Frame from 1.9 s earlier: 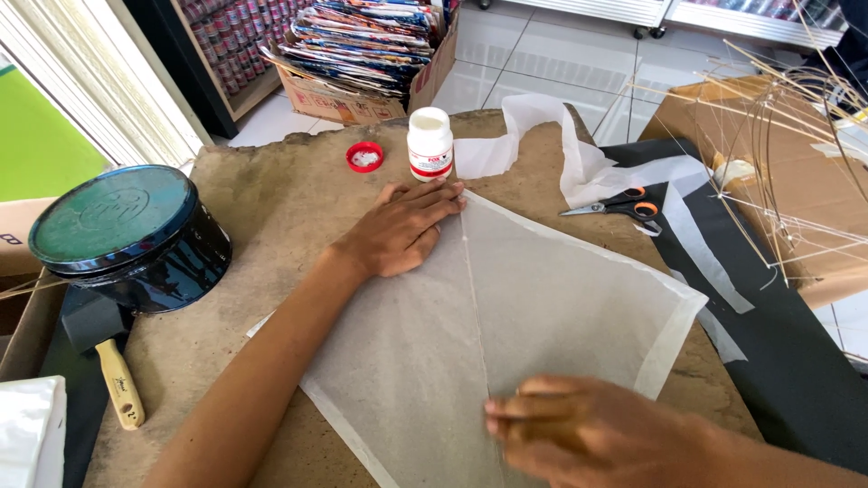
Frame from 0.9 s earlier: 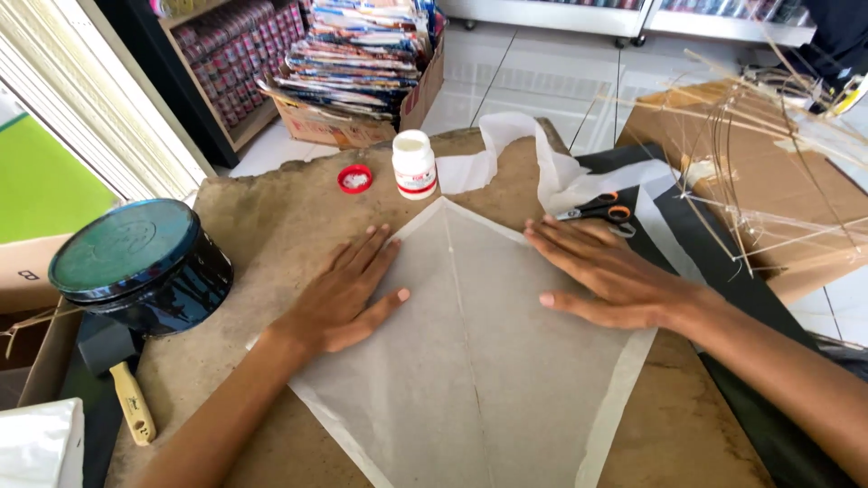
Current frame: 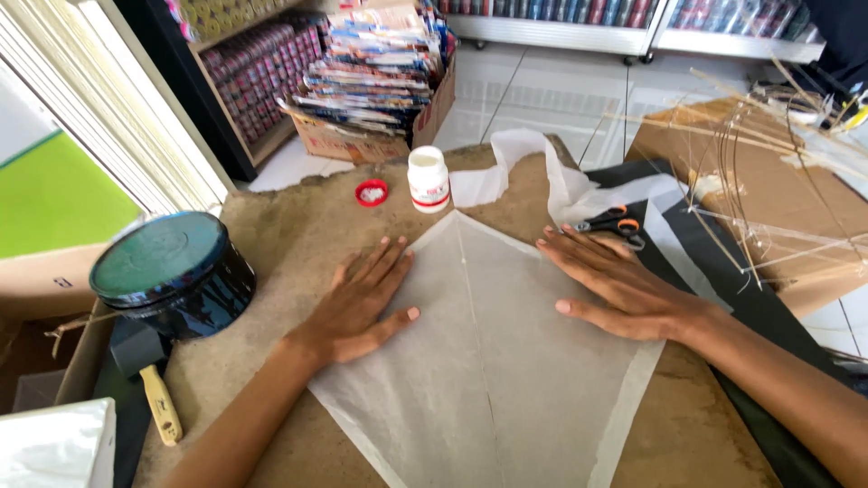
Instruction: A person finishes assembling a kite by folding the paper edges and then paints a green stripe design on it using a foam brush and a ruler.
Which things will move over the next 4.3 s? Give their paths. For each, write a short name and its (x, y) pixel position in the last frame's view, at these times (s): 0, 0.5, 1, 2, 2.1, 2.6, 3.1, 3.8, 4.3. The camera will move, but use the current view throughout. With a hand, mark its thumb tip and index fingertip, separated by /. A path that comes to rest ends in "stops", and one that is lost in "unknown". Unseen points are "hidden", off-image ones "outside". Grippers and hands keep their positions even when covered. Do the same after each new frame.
white paper kite: (480, 352) (483, 353) (488, 354) (490, 362) (487, 361) (463, 368) (453, 372) stops
left hand: (422, 310)/(414, 255) (416, 309)/(422, 275) (410, 330)/(412, 304) (411, 345)/(429, 307) (411, 346)/(430, 311) (389, 354)/(413, 319) (389, 343)/(398, 312) (353, 330)/(370, 298) (367, 339)/(380, 289)
right hand: (559, 305)/(536, 244) (568, 253)/(579, 258) (558, 246)/(552, 236) (558, 249)/(548, 239) (551, 252)/(546, 239) (575, 222)/(562, 236) (585, 209)/(591, 236) (582, 199)/(624, 235) (582, 208)/(580, 216)

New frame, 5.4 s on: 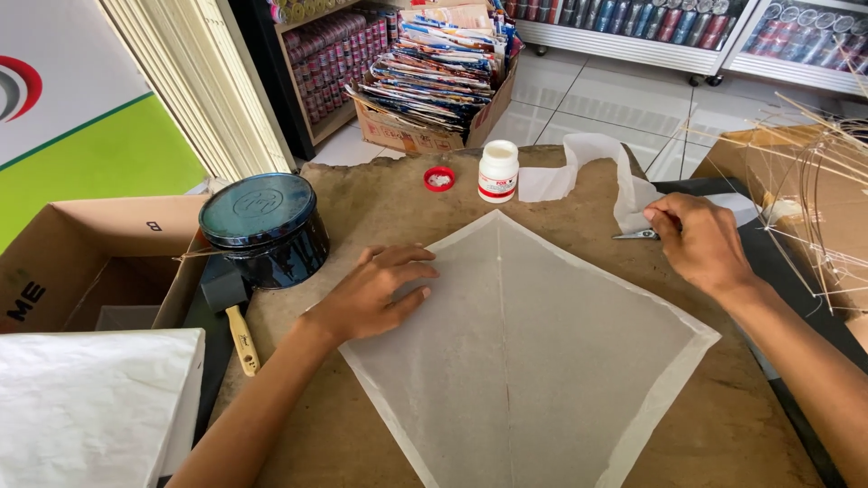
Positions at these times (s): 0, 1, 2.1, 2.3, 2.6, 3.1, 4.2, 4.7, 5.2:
white paper kite: (506, 347) (506, 346) (501, 321) stops
round dark green paint can lid: (258, 207) (258, 207) (258, 207) (258, 207) (258, 207) (260, 194) (250, 200) (252, 200) (241, 201)
left hand: (423, 293)/(437, 279) (509, 373)/(515, 339) (467, 304)/(459, 293) (403, 254)/(399, 244) (333, 210)/(321, 175) (294, 237)/(265, 162) (273, 244)/(248, 184) (268, 244)/(245, 186) (200, 254)/(191, 190)
right hand: (653, 216)/(647, 219) (633, 226)/(631, 227) (631, 242)/(643, 253) (560, 241)/(576, 245) (428, 215)/(419, 199) (280, 215)/(287, 184) (282, 234)/(278, 166) (289, 231)/(288, 168) (248, 241)/(248, 167)

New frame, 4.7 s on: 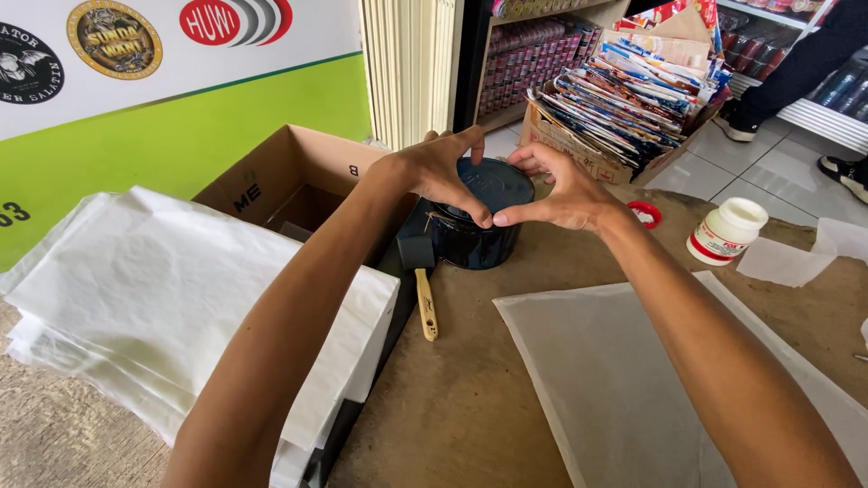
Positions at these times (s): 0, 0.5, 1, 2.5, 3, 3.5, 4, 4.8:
round dark green paint can lid: (486, 186) (476, 184) (468, 185) (482, 175) (502, 150) (567, 165) (553, 198) (553, 208)
left hand: (491, 232)/(475, 170) (410, 216)/(420, 157) (462, 254)/(439, 140) (466, 250)/(436, 148) (470, 250)/(440, 152) (468, 252)/(446, 145) (466, 257)/(456, 143) (474, 248)/(469, 142)
right hand: (497, 224)/(509, 163) (469, 222)/(478, 152) (458, 225)/(461, 155) (475, 186)/(470, 150) (509, 145)/(492, 151) (608, 124)/(566, 139) (597, 163)/(556, 181) (581, 162)/(589, 194)

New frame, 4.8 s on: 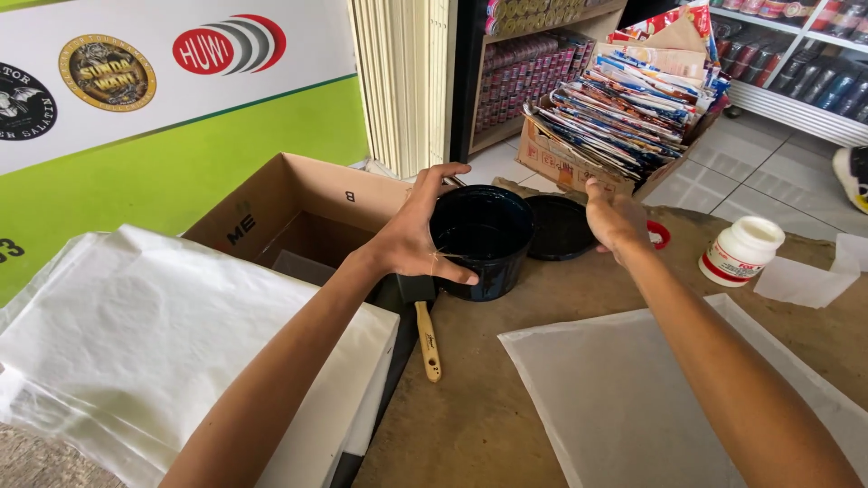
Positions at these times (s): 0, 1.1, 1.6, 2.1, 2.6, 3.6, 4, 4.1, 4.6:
white paper kite: (678, 411) (678, 411) (678, 411) (678, 411) (678, 411) (744, 450) (745, 443) (740, 444) (746, 453)
foam brush with wooden handle: (423, 323) (423, 323) (423, 314) (431, 314) (612, 237) (620, 196) (601, 183) (584, 189) (603, 189)
left hand: (478, 278)/(468, 167) (459, 278)/(463, 219) (447, 273)/(447, 234) (450, 254)/(453, 244) (429, 238)/(437, 229) (650, 466)/(682, 382) (700, 462)/(730, 382) (696, 460)/(729, 381) (693, 449)/(699, 369)
right hand: (585, 180)/(594, 212) (477, 324)/(494, 326) (434, 331)/(437, 332) (448, 318)/(446, 332) (617, 252)/(622, 232) (625, 203)/(628, 191) (612, 189)/(608, 179) (595, 191)/(591, 182) (618, 191)/(610, 184)

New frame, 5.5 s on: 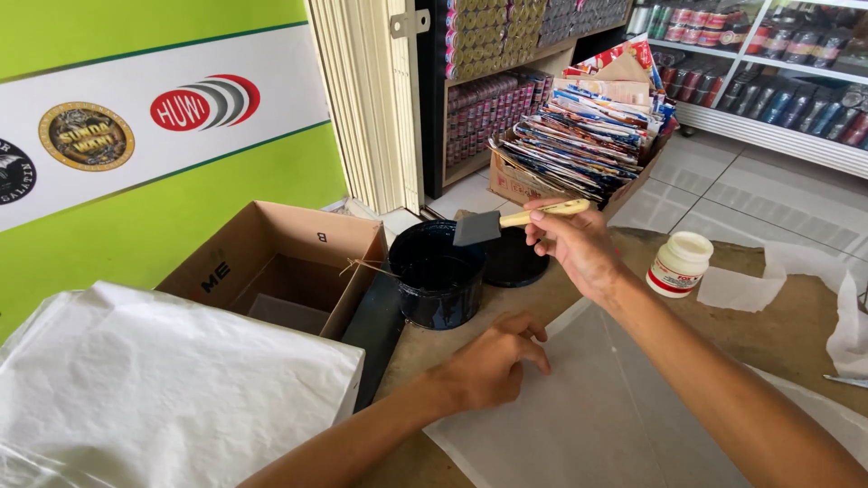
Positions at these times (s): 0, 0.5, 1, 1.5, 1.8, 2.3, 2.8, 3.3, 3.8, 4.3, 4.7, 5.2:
white paper kite: (637, 420) (632, 416) (625, 416) (616, 391) (611, 382) (609, 374) (607, 376) (613, 381) (612, 385) (614, 389) (615, 394) (619, 400)
foam brush with wooden handle: (517, 220) (503, 226) (489, 231) (472, 222) (461, 226) (458, 227) (455, 234) (456, 232) (464, 219) (471, 222) (477, 226) (476, 235)
left hand: (506, 365)/(546, 377) (523, 366)/(567, 375) (518, 367)/(546, 376) (521, 389)/(552, 389) (524, 392)/(553, 394) (528, 396)/(551, 395) (521, 397)/(550, 396) (520, 398)/(549, 398) (520, 397)/(549, 397) (524, 403)/(543, 403) (521, 421)/(538, 411) (540, 405)/(548, 394)
right hand: (533, 217)/(525, 210) (516, 219)/(510, 216) (501, 213)/(498, 213) (481, 199)/(476, 205) (467, 206)/(461, 211) (459, 203)/(455, 209) (455, 209)/(452, 218) (458, 206)/(452, 210) (473, 186)/(469, 192) (485, 191)/(482, 197) (495, 199)/(491, 202) (497, 210)/(492, 212)

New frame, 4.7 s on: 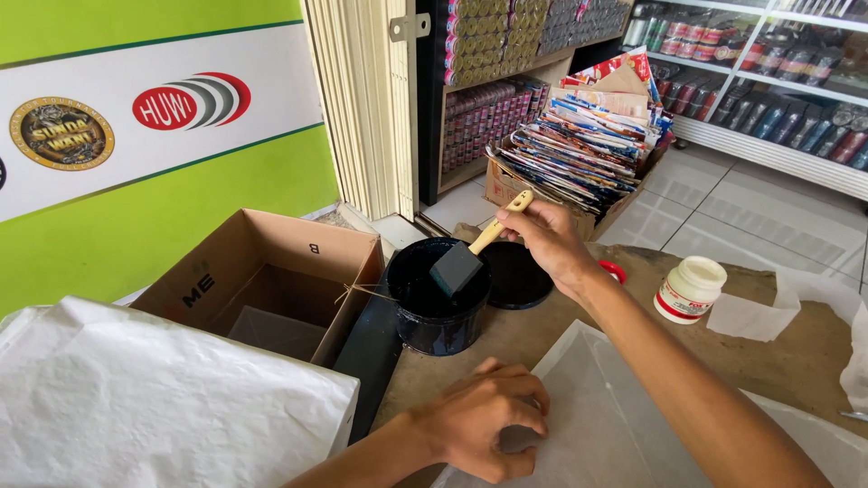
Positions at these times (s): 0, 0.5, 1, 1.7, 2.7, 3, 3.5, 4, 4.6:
white paper kite: (631, 434) (635, 441) (638, 455) (661, 454) (660, 466) (659, 466) (657, 468) (663, 477) (662, 476)
foam brush with wooden handle: (480, 244) (479, 253) (482, 253) (485, 251) (500, 251) stops
left hand: (528, 458)/(545, 447) (549, 442)/(556, 428) (544, 446)/(552, 430) outside/(616, 479) outside/(602, 485) outside/(610, 484) outside/(610, 486) outside outside/(624, 487)
right hand: (500, 216)/(496, 218) (502, 228)/(496, 229) (505, 230)/(499, 228) (511, 236)/(509, 234) (530, 240)/(524, 242) (529, 242)/(524, 243) stops

